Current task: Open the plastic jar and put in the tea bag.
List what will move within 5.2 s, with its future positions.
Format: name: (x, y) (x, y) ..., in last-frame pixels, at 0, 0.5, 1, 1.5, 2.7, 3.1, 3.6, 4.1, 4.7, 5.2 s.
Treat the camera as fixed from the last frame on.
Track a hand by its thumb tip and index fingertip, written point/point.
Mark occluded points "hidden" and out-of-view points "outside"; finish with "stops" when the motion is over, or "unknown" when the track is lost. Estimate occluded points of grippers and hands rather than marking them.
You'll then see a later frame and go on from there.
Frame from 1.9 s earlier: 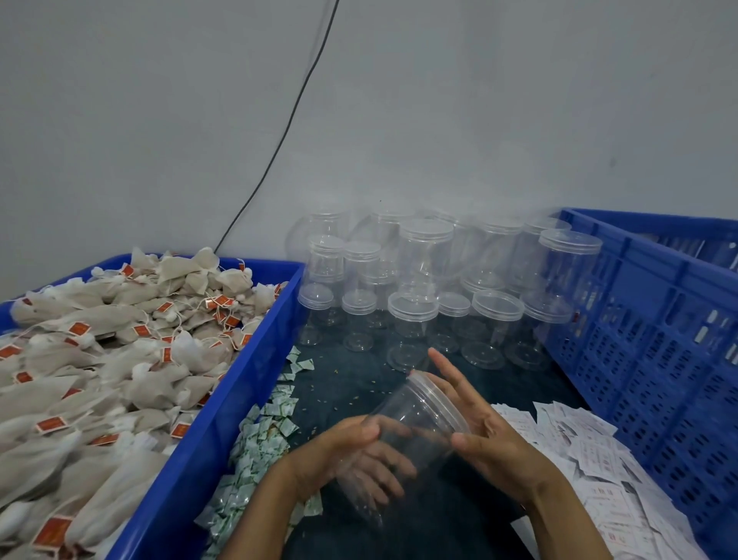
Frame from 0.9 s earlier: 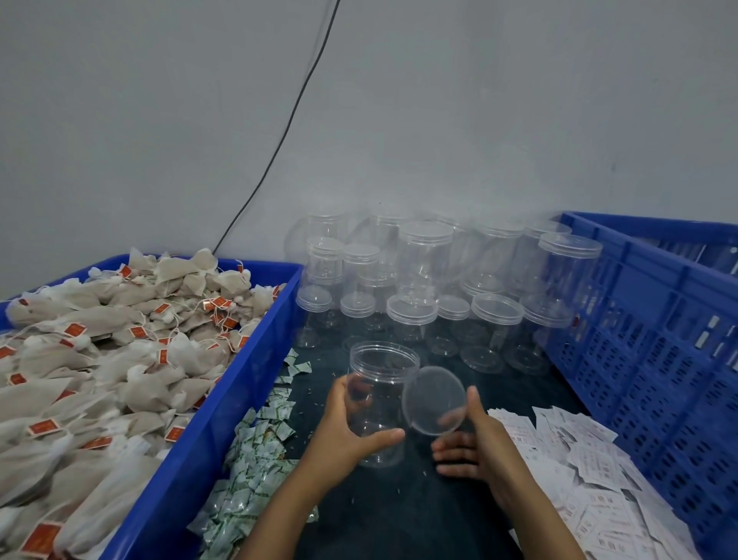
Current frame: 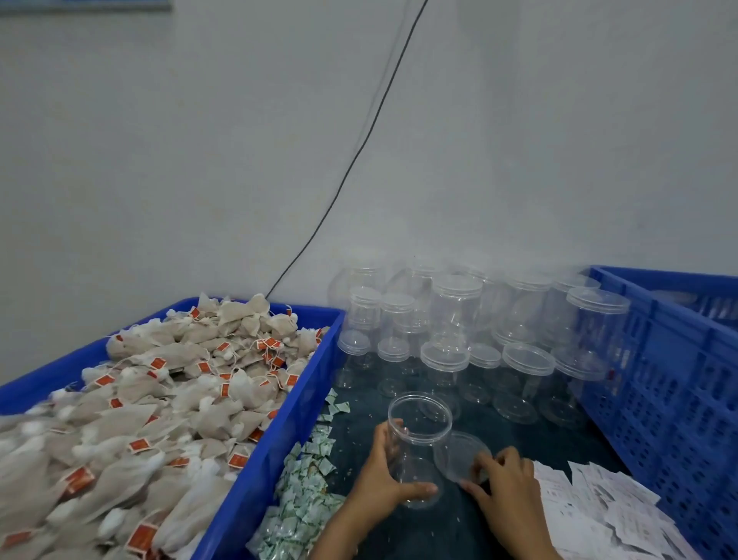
bunch of white tea bags: hidden hidden hidden (231, 381) (228, 347) (246, 348) (259, 343) (351, 322) (472, 367) (447, 389)
left hand: (440, 495)/(407, 425) (360, 420)/(367, 393) (211, 399)/(210, 384) (236, 384)/(228, 385) (214, 343)/(215, 341) (222, 356)/(229, 333) (250, 420)/(252, 402) (241, 325)/(240, 313) (431, 386)/(415, 374) (428, 392)/(420, 382)
right hand: (451, 478)/(467, 471) (434, 380)/(414, 374) (298, 366)/(273, 365) (222, 398)/(225, 370) (225, 341)/(221, 344) (237, 343)/(241, 335) (249, 338)/(256, 327) (338, 316)/(340, 315) (461, 355)/(457, 353) (439, 382)/(433, 375)

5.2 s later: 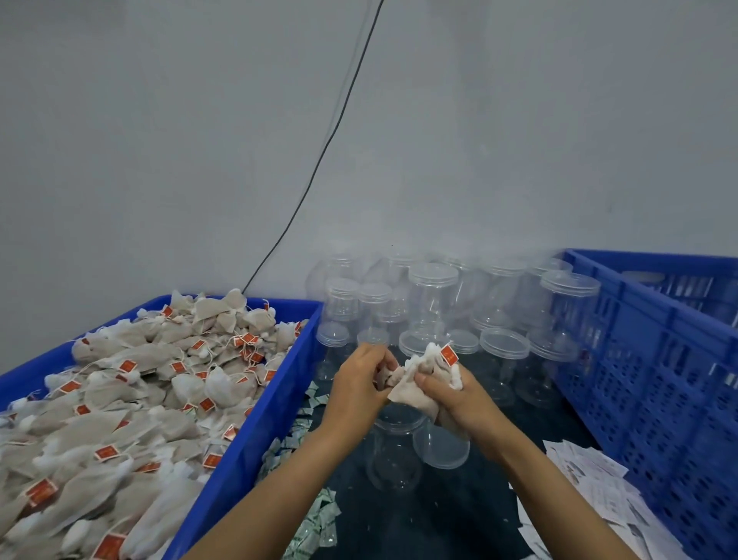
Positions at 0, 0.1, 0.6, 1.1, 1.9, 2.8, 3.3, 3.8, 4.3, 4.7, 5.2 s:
bunch of white tea bags: (422, 379) (423, 379) (448, 366) (421, 380) (427, 376) (400, 403) (396, 441) (391, 445) (394, 451) stops
left hand: (404, 382)/(395, 372) (408, 383)/(396, 369) (366, 363)/(383, 361) (395, 376)/(399, 374) (395, 353)/(396, 354) (399, 362)/(393, 359) (395, 382)/(395, 378) (306, 439)/(319, 418) (323, 435)/(310, 429) (302, 430)/(308, 441) (308, 412)/(323, 408)
right hand: (413, 373)/(408, 366) (416, 374)/(411, 367) (438, 364)/(434, 354) (412, 377)/(408, 367) (420, 366)/(410, 352) (430, 348)/(433, 359) (421, 368)/(423, 355) (379, 396)/(377, 394) (432, 373)/(398, 372) (560, 425)/(533, 412) (518, 475)/(510, 444)

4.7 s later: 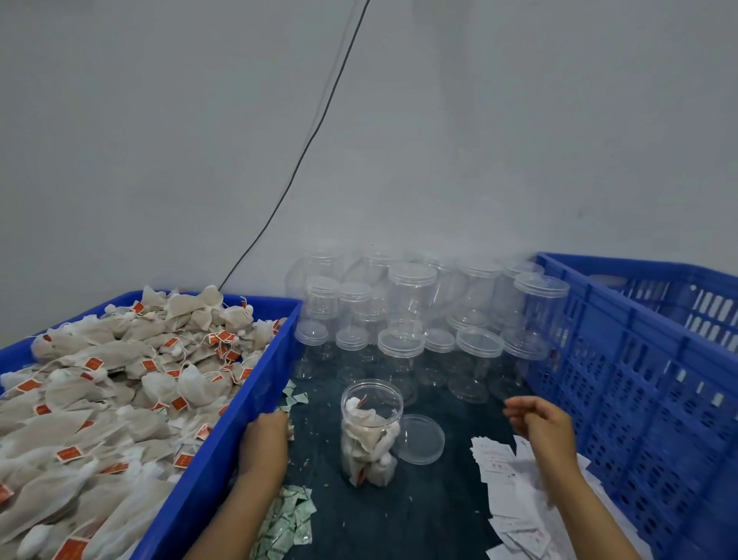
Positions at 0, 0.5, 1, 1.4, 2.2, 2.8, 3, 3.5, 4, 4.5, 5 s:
clear plastic jar: (370, 433) (370, 433) (370, 433) (370, 433) (370, 431) (369, 432) (369, 427) (366, 420) (377, 427) (376, 421) (383, 444)
clear plastic lid: (419, 439) (419, 439) (419, 439) (419, 439) (419, 439) (419, 439) (419, 439) (412, 422) (396, 399) (413, 401) (404, 400)
bunch of white tea bags: (369, 443) (369, 443) (369, 443) (369, 443) (370, 436) (368, 438) (367, 434) (362, 428) (372, 435) (370, 422) (375, 453)
small green sachet: hidden (295, 400) (370, 406) hidden hidden hidden hidden hidden hidden hidden hidden
white paper slip: hidden (487, 451) (487, 451) (485, 451) (459, 396) (375, 423) (370, 419) (371, 416) hidden hidden hidden
left hand: (278, 428)/(284, 439) (284, 410)/(300, 406) (382, 394)/(380, 393) (385, 394)/(392, 398) (398, 468)/(358, 410) (399, 461)/(358, 401) (398, 465)/(356, 405) (393, 459)/(349, 396) (401, 470)/(359, 410) (376, 433)/(347, 388) (359, 415)/(406, 454)
right hand: (529, 420)/(504, 407) (489, 469)/(482, 439) (497, 457)/(490, 457) (500, 459)/(497, 464) (460, 398)/(467, 405) (376, 410)/(362, 418) (421, 351)/(407, 346) (390, 446)/(417, 375) (375, 420)/(377, 367) (399, 401)/(400, 365) (392, 406)/(375, 377)

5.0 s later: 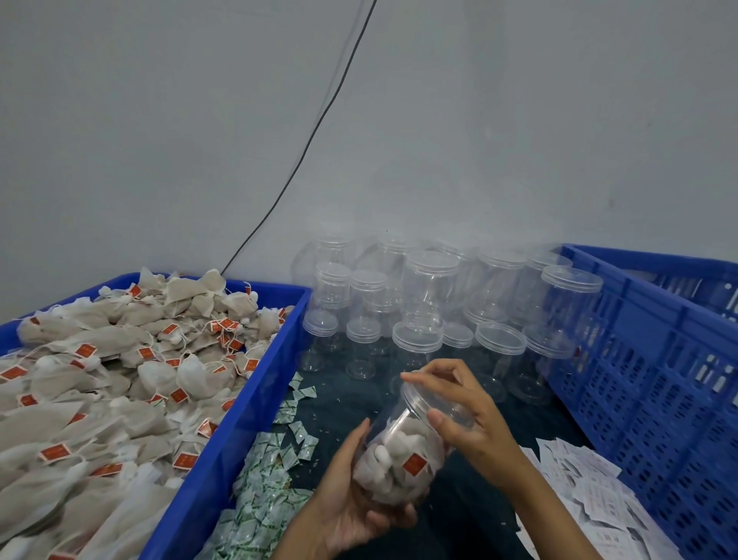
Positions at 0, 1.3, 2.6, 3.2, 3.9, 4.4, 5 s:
clear plastic jar: (406, 450) (398, 429) (517, 323) (684, 215) (670, 316) hidden hidden
clear plastic lid: (436, 404) (433, 402) (560, 282) (713, 173) hidden hidden hidden
bunch of white tea bags: (399, 461) (397, 431) (515, 326) (684, 216) hidden hidden hidden
left hand: (379, 416)/(430, 460) (379, 418)/(386, 407) (526, 348)/(475, 311) (652, 257)/(628, 222) (630, 280)/(639, 295) (627, 280)/(630, 296) (578, 250)/(583, 244)
right hand: (421, 410)/(400, 376) (419, 371)/(413, 354) (528, 277)/(557, 256) (674, 167)/(720, 131) (642, 318)/(647, 284) unknown

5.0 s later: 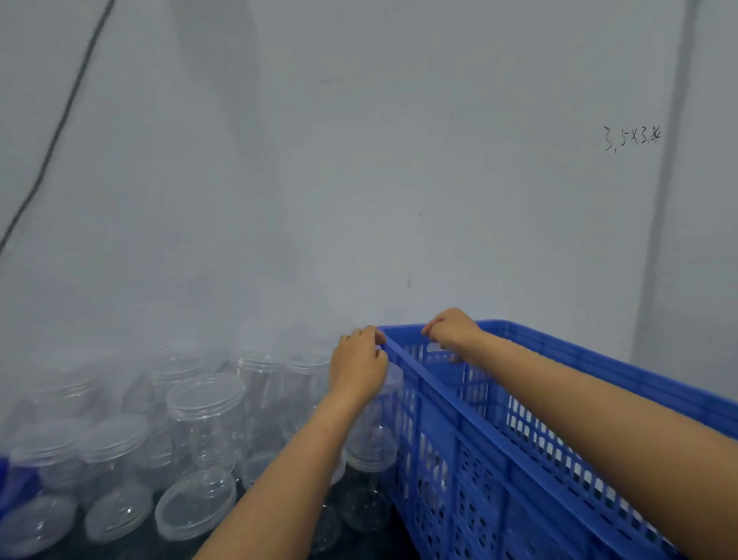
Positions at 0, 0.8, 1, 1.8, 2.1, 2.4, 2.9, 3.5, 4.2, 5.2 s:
clear plastic jar: (378, 416) (370, 412) (371, 409) outside outside outside outside outside outside outside
clear plastic lid: (390, 375) (376, 375) (376, 375) (281, 512) outside outside outside outside outside outside
left hand: (374, 346)/(381, 337) (359, 448)/(333, 406) (377, 440)/(348, 400) outside/(200, 545) outside outside outside outside outside outside
right hand: (433, 334)/(429, 338) (374, 438)/(404, 407) (379, 435)/(405, 394) (202, 547)/(281, 471) outside outside/(168, 548) outside/(161, 543) outside outside outside

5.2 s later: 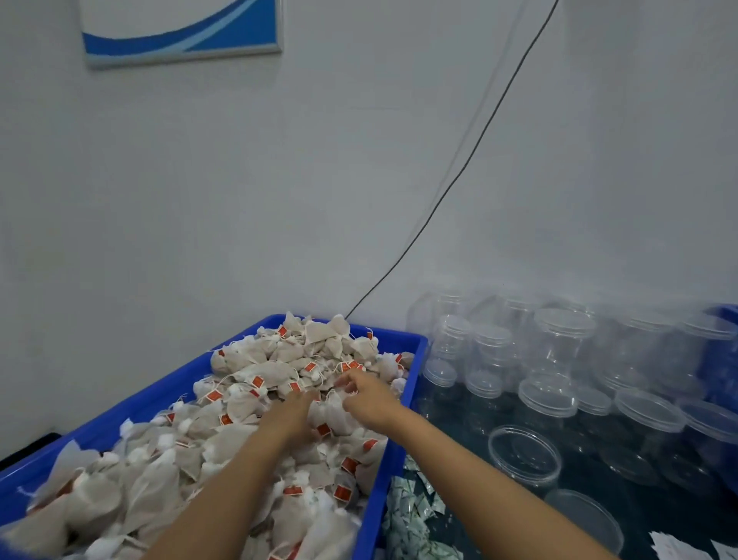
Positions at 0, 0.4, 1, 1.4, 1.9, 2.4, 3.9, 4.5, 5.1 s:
bunch of white tea bags: (330, 416) (318, 415) (299, 410) (299, 377) (316, 368) (352, 351) (492, 379) (479, 376) (470, 370)
left hand: (320, 435)/(318, 386) (319, 426)/(311, 404) (276, 406)/(248, 368) (292, 368)/(278, 349) (324, 349)/(324, 341) (357, 325)/(359, 326) (507, 358)/(501, 358) (488, 358)/(485, 351) (484, 358)/(471, 344)
right hand: (348, 402)/(332, 382) (332, 424)/(325, 392) (319, 411)/(321, 392) (317, 378)/(322, 366) (341, 336)/(305, 345) (331, 389)/(340, 341) (511, 385)/(507, 382) (525, 391)/(515, 386) (515, 415)/(519, 387)

